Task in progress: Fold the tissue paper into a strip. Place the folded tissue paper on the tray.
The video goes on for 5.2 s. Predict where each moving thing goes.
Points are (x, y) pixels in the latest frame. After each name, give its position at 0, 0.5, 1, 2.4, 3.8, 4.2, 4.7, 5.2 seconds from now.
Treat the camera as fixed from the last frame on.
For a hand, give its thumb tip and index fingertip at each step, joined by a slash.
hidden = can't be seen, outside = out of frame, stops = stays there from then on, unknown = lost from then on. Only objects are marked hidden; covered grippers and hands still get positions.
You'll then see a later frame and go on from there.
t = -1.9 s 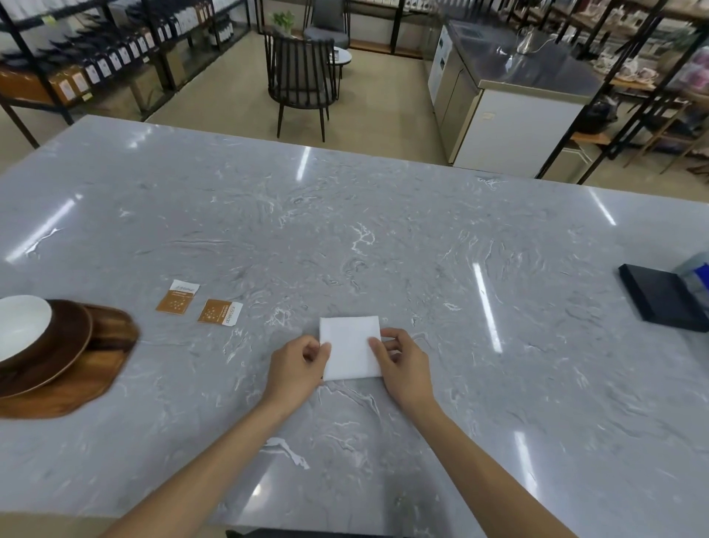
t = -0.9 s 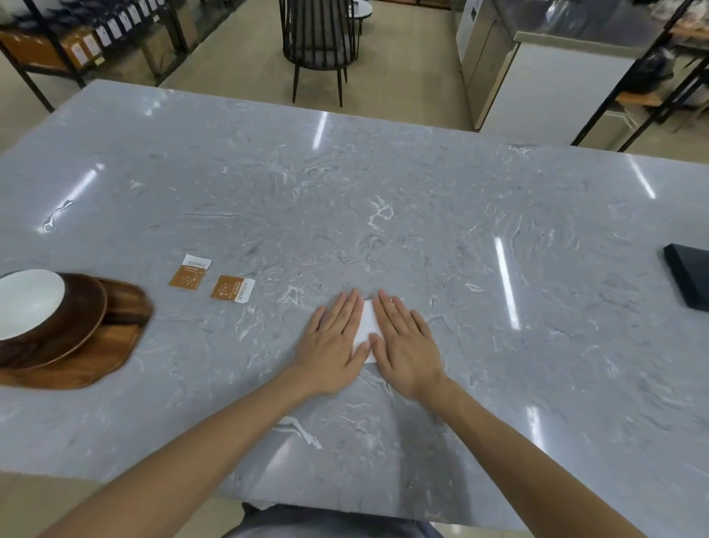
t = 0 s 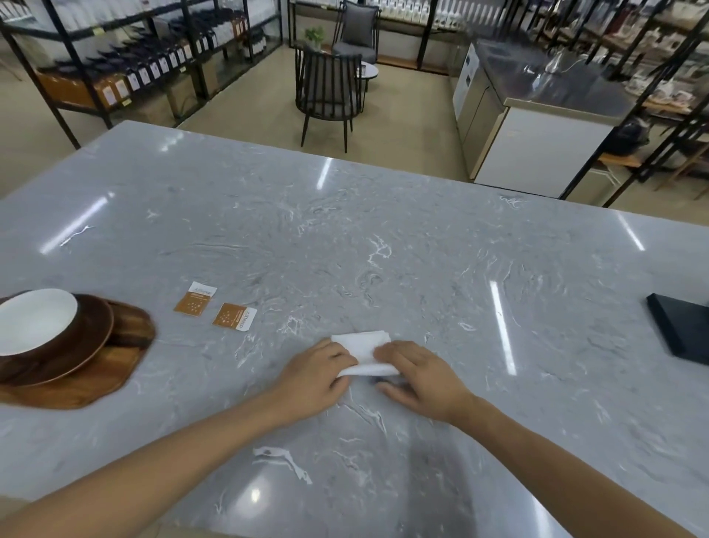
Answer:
white tissue paper: (363, 353) (360, 348) (362, 341) (357, 349) outside outside outside outside
left hand: (347, 372)/(354, 364) (343, 347)/(343, 350) (346, 341)/(348, 317) (331, 359)/(336, 338) outside/(36, 526) outside outside outside
right hand: (381, 380)/(379, 355) (384, 350)/(383, 335) (377, 352)/(382, 329) (372, 347)/(374, 347) outside/(99, 526) outside outside outside

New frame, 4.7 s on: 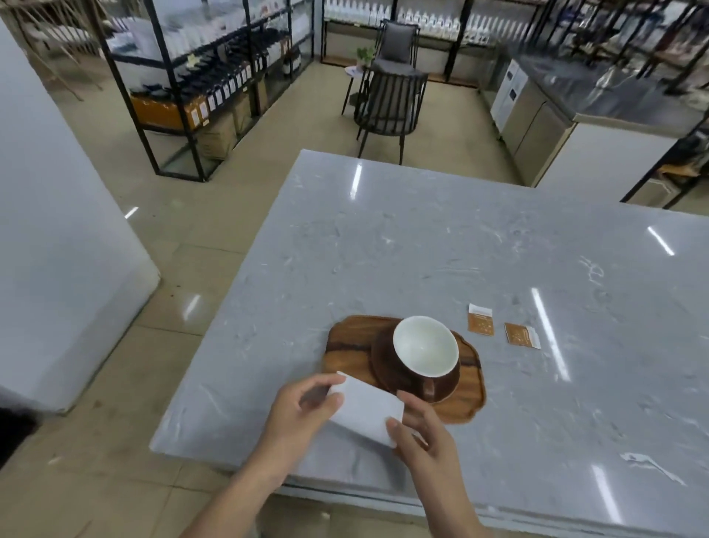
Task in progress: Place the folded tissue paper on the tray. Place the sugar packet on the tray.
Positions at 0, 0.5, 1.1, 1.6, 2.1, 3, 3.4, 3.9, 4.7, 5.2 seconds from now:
white tissue paper: (364, 408) (350, 365) (355, 367) (357, 359) stops
brown and white sugar packet: (480, 319) (480, 319) (480, 319) (480, 319) (480, 319) (480, 319) (474, 318) (458, 290) (508, 289) (514, 329)
left hand: (342, 395)/(345, 379) (340, 341)/(356, 336) (348, 348)/(367, 333) (352, 345)/(370, 325) (354, 353)/(370, 321) (375, 297)/(386, 278) (409, 295)/(413, 291) (446, 292)/(445, 286) (518, 292)/(513, 289) (521, 332)/(523, 335)
right hand: (388, 420)/(396, 396) (342, 394)/(365, 375) (333, 398)/(356, 376) (331, 386)/(344, 360) (338, 400)/(348, 373) (482, 322)/(480, 315) (482, 317)/(498, 318) (466, 286)/(467, 288) (526, 335)/(529, 324) (526, 347)/(529, 339)

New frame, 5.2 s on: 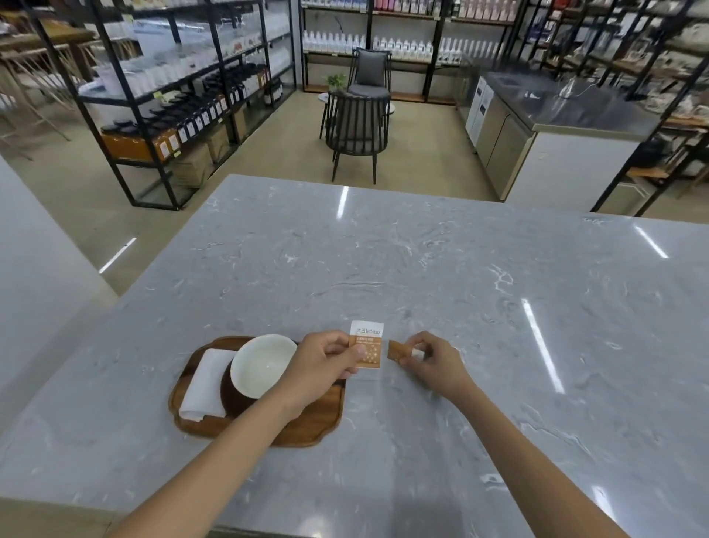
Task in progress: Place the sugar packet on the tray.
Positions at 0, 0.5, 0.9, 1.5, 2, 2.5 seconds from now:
brown and white sugar packet: (366, 344) (370, 372) (365, 415) hidden hidden hidden
brown and white sugar packet: (404, 354) (413, 372) (383, 416) (332, 395) (328, 396) (325, 397)
left hand: (363, 348)/(365, 350) (365, 374)/(372, 376) (366, 429)/(374, 424) (315, 440)/(318, 417) (312, 445)/(319, 416) (303, 433)/(316, 404)
right hand: (403, 362)/(407, 353) (414, 371)/(413, 341) (384, 415)/(380, 391) (340, 389)/(341, 374) (339, 391)/(337, 383) (351, 372)/(348, 369)

